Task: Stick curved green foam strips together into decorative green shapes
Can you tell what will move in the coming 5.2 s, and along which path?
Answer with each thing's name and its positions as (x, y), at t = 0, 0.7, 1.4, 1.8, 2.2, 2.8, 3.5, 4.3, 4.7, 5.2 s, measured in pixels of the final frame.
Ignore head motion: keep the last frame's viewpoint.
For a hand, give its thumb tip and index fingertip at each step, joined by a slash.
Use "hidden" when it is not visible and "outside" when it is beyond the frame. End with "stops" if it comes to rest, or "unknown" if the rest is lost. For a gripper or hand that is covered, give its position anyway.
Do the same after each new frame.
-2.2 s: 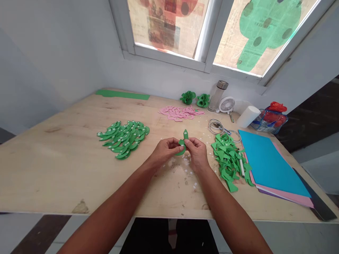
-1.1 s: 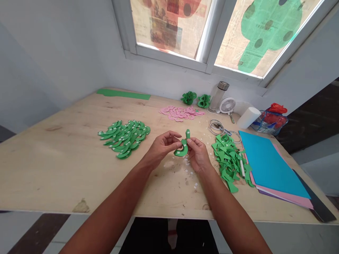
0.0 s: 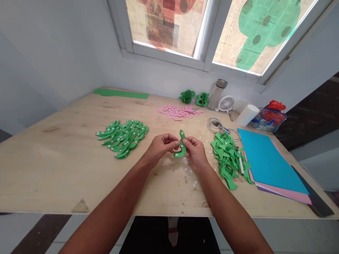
curved green foam strip piece: (182, 145) (176, 139) (179, 137) (184, 134) (184, 133) (185, 132) (185, 133) (186, 132) (189, 134) (188, 134)
left hand: (182, 143)/(179, 144) (177, 137)/(174, 139) (178, 139)/(177, 139) (184, 148)/(184, 143) (183, 148)/(184, 143) (184, 147)/(185, 142) (180, 143)/(178, 144) (184, 145)/(182, 140) (183, 148)/(185, 144) (181, 147)/(183, 144)
right hand: (183, 140)/(183, 141) (177, 143)/(177, 140) (181, 140)/(181, 140) (185, 139)/(185, 139) (186, 139)/(186, 139) (187, 139)/(187, 139) (185, 139)/(186, 138) (186, 138)/(186, 138) (184, 139)/(184, 138) (183, 140)/(183, 141)

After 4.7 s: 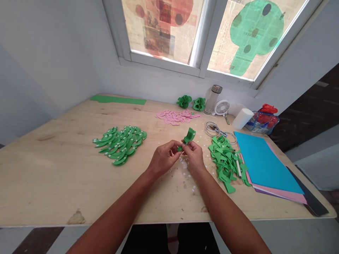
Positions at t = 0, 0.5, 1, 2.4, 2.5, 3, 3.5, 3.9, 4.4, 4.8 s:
curved green foam strip piece: (187, 139) (186, 139) (184, 141) (175, 143) (174, 143) (175, 144) (176, 146) (177, 145) (181, 149) (181, 152)
left hand: (181, 153)/(183, 149) (179, 152)/(181, 149) (181, 149)/(178, 142) (175, 146)/(172, 148) (176, 146)/(173, 148) (175, 146)/(173, 148) (175, 146)/(174, 149) (177, 146)/(174, 149) (182, 149)/(178, 152) (181, 149)/(179, 151)
right hand: (182, 144)/(182, 143) (181, 145)/(181, 146) (180, 146)/(182, 149) (175, 150)/(175, 153) (175, 150)/(176, 153) (173, 150)/(176, 153) (174, 151)/(175, 151) (179, 145)/(178, 144) (183, 144)/(184, 148) (182, 145)/(183, 149)

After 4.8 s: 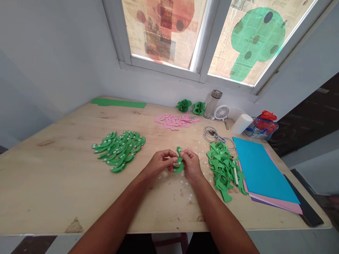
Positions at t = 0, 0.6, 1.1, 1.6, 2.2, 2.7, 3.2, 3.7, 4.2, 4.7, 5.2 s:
curved green foam strip piece: (179, 160) (172, 166) (170, 168) (171, 164) (178, 158) (174, 145) (175, 137) stops
curved green foam strip piece: hidden hidden hidden hidden hidden hidden hidden hidden hidden (163, 146) (179, 158)
left hand: (179, 159)/(177, 160) (172, 153)/(170, 158) (169, 155)/(165, 159) (169, 152)/(168, 157) (178, 157)/(175, 160) (174, 144)/(171, 147) (172, 137)/(170, 137) (128, 154)/(131, 153) (138, 146)/(136, 146) (158, 157)/(160, 156) (171, 163)/(173, 158)
right hand: (180, 153)/(181, 157) (172, 159)/(174, 163) (170, 162)/(171, 163) (174, 158)/(173, 158) (182, 151)/(180, 150) (186, 149)/(184, 148) (184, 151)/(183, 149) (183, 152)/(181, 149) (179, 155)/(177, 152) (177, 155)/(175, 152) (179, 153)/(176, 156)

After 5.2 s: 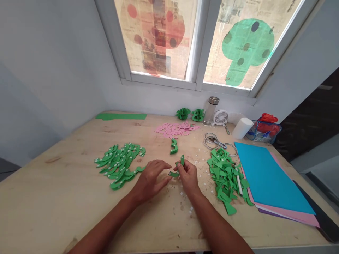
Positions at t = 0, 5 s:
curved green foam strip piece: (179, 168) (195, 154)
green foam flower ball: (198, 115) (194, 139)
left hand: (169, 174)/(171, 169) (197, 135)/(193, 134)
right hand: (177, 163)/(175, 166) (198, 154)/(193, 151)

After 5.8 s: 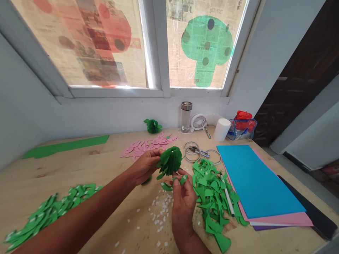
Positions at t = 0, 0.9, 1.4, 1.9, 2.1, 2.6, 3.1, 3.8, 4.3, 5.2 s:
curved green foam strip piece: (175, 183) (169, 185) (166, 187) (166, 187) (166, 188) (166, 188) (166, 188) (164, 190) (164, 194) (169, 186)
green foam flower ball: (170, 162) (166, 150) (172, 126) (171, 125) (172, 126) (173, 124) stops
left hand: (167, 160)/(165, 159) (165, 147)/(166, 147) (168, 127)/(168, 126) (164, 120)/(166, 117) (165, 125)/(169, 119) (172, 125)/(171, 119) (173, 127)/(170, 121) (155, 155)/(157, 154) (140, 198)/(148, 193) (177, 135)/(181, 132)
right hand: (177, 180)/(175, 174) (172, 182)/(169, 177) (169, 183)/(164, 182) (170, 182)/(164, 181) (169, 182)/(164, 182) (171, 181)/(163, 184) (171, 180)/(164, 183) (167, 185)/(162, 185) (165, 189)/(162, 189) (172, 181)/(166, 185)

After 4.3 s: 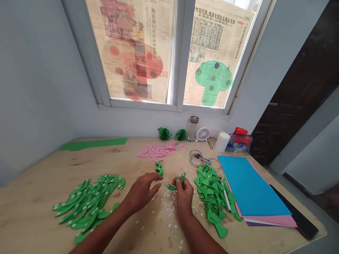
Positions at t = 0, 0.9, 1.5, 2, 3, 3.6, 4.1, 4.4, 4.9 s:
curved green foam strip piece: (176, 183) (180, 179) (178, 180) (177, 180) (177, 180) (176, 183) (161, 198) (159, 211) (160, 215)
left hand: (159, 184)/(163, 182) (184, 143)/(187, 141) (179, 143)/(183, 141) (178, 143)/(182, 142) (177, 145)/(181, 144) (157, 185)/(162, 183) (141, 212)/(145, 201) (149, 218)/(154, 217) (153, 224)/(156, 227)
right hand: (178, 178)/(175, 180) (182, 175)/(176, 179) (181, 175)/(175, 180) (181, 176)/(175, 180) (180, 175)/(174, 180) (177, 179)/(174, 180) (160, 194)/(159, 194) (157, 209)/(156, 210) (157, 212)/(156, 214)

